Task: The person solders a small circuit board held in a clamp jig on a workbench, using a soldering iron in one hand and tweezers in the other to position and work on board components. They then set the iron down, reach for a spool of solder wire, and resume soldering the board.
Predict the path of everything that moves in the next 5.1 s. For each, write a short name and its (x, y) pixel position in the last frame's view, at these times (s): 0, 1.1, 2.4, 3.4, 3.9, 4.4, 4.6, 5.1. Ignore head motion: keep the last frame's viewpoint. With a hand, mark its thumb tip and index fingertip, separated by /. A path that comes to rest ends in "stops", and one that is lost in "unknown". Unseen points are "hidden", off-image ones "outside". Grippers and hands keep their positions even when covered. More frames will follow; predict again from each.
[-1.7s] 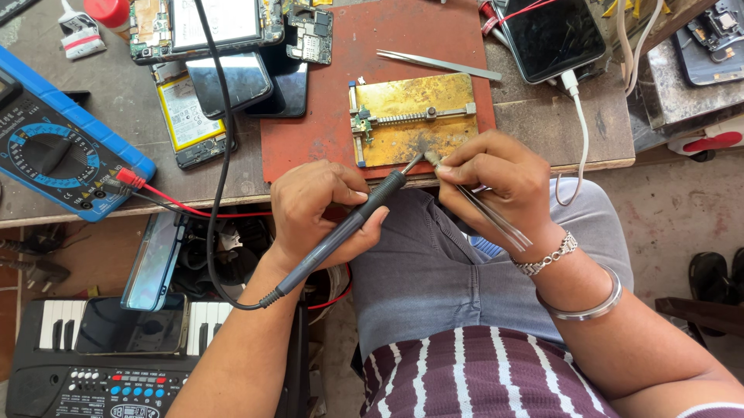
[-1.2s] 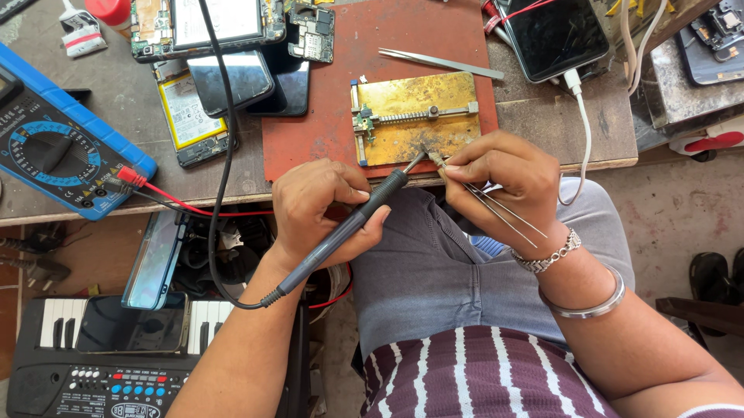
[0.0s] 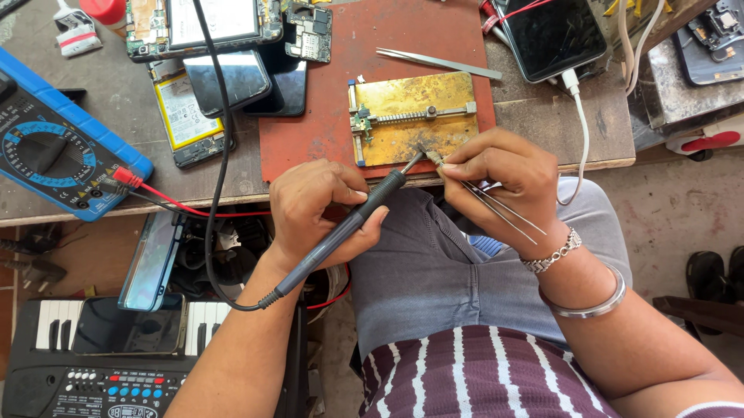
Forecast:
dark grey soldering iron: (341, 233) (342, 233) (341, 224) (347, 230) (349, 226) (340, 213) stops
left hand: (381, 208)/(351, 201) (381, 209)/(353, 199) (382, 197)/(351, 196) (388, 209)/(382, 191) (378, 209)/(378, 188) (377, 189)/(360, 177) (378, 184)/(358, 179) (387, 191)/(346, 208)
right hand: (446, 174)/(456, 172) (446, 175)/(458, 175) (454, 162)/(472, 157) (438, 169)/(455, 171) (450, 160)/(469, 161) (451, 162)/(468, 162) (451, 160)/(471, 160) (443, 165)/(458, 168)

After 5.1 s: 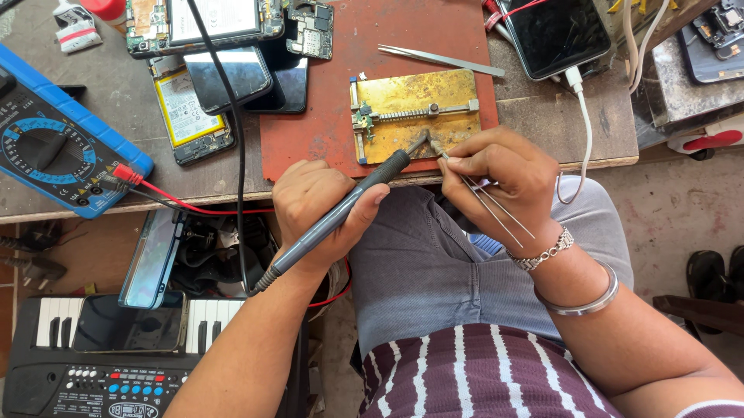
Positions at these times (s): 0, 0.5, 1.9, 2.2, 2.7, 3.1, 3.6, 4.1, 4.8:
right hand: (444, 163)/(459, 166) (445, 161)/(462, 164) (448, 165)/(468, 172) (440, 170)/(459, 179) (446, 162)/(471, 172) (444, 163)/(472, 179) (444, 167)/(464, 178) (447, 165)/(466, 178) (448, 162)/(473, 178)

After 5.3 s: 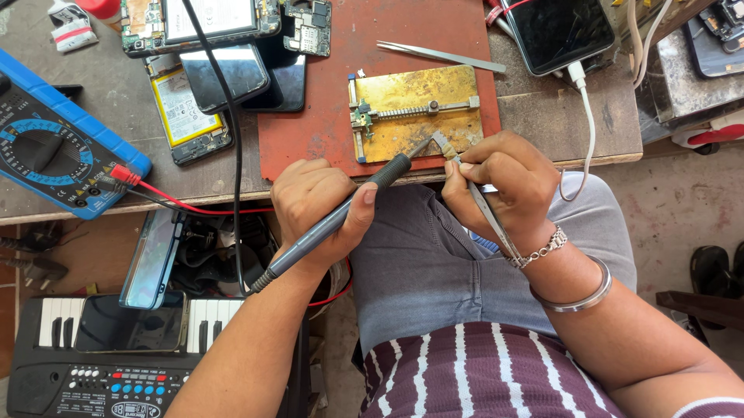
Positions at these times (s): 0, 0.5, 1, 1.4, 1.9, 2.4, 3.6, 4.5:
right hand: (454, 163)/(477, 179) (447, 157)/(473, 174) (453, 153)/(479, 163) (443, 164)/(469, 172) (445, 165)/(471, 175) (444, 167)/(467, 173) stops

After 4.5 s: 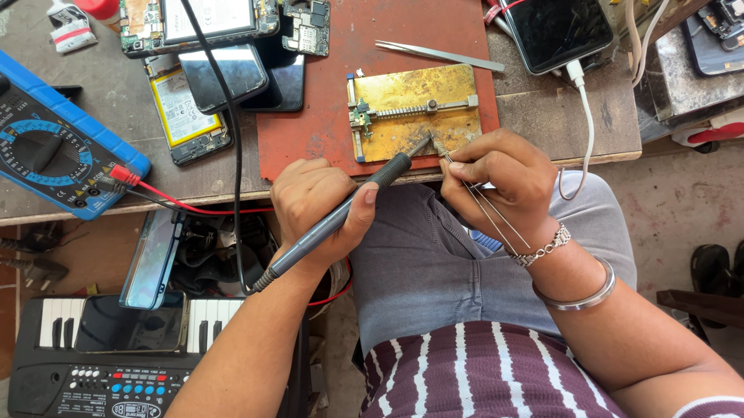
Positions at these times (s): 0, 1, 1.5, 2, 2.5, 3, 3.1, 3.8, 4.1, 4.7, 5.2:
dark grey soldering iron: (341, 214) (345, 223) (350, 228) (352, 230) (353, 228) (352, 226) (351, 225) (352, 224) stops
steel cross-lock tweezers: (477, 196) (481, 198) (479, 196) (483, 195) (487, 197) (486, 194) (481, 191) (481, 188) (486, 183) stops
left hand: (377, 184)/(346, 208) (377, 198)/(343, 209) (383, 208)/(346, 210) (384, 213)/(348, 209) (379, 208)/(355, 197) (366, 207)/(352, 195) (367, 208)/(351, 197) (367, 206)/(351, 198) (363, 208)/(354, 198) (357, 207)/(354, 197) (357, 207)/(354, 197)

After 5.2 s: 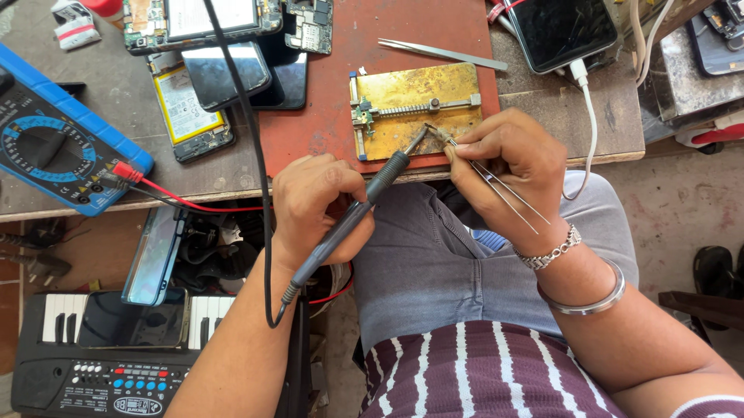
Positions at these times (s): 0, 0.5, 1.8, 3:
dark grey soldering iron: (352, 217) (354, 214) (334, 203) (376, 208)
steel cross-lock tweezers: (489, 178) (504, 176) (443, 24) (437, 25)
left hand: (358, 206)/(355, 195) (384, 198)/(354, 192) (366, 187)/(347, 188) (447, 200)/(372, 217)
right hand: (453, 154)/(468, 157) (459, 151)/(484, 146) (415, 38)/(397, 24) (414, 224)/(389, 188)

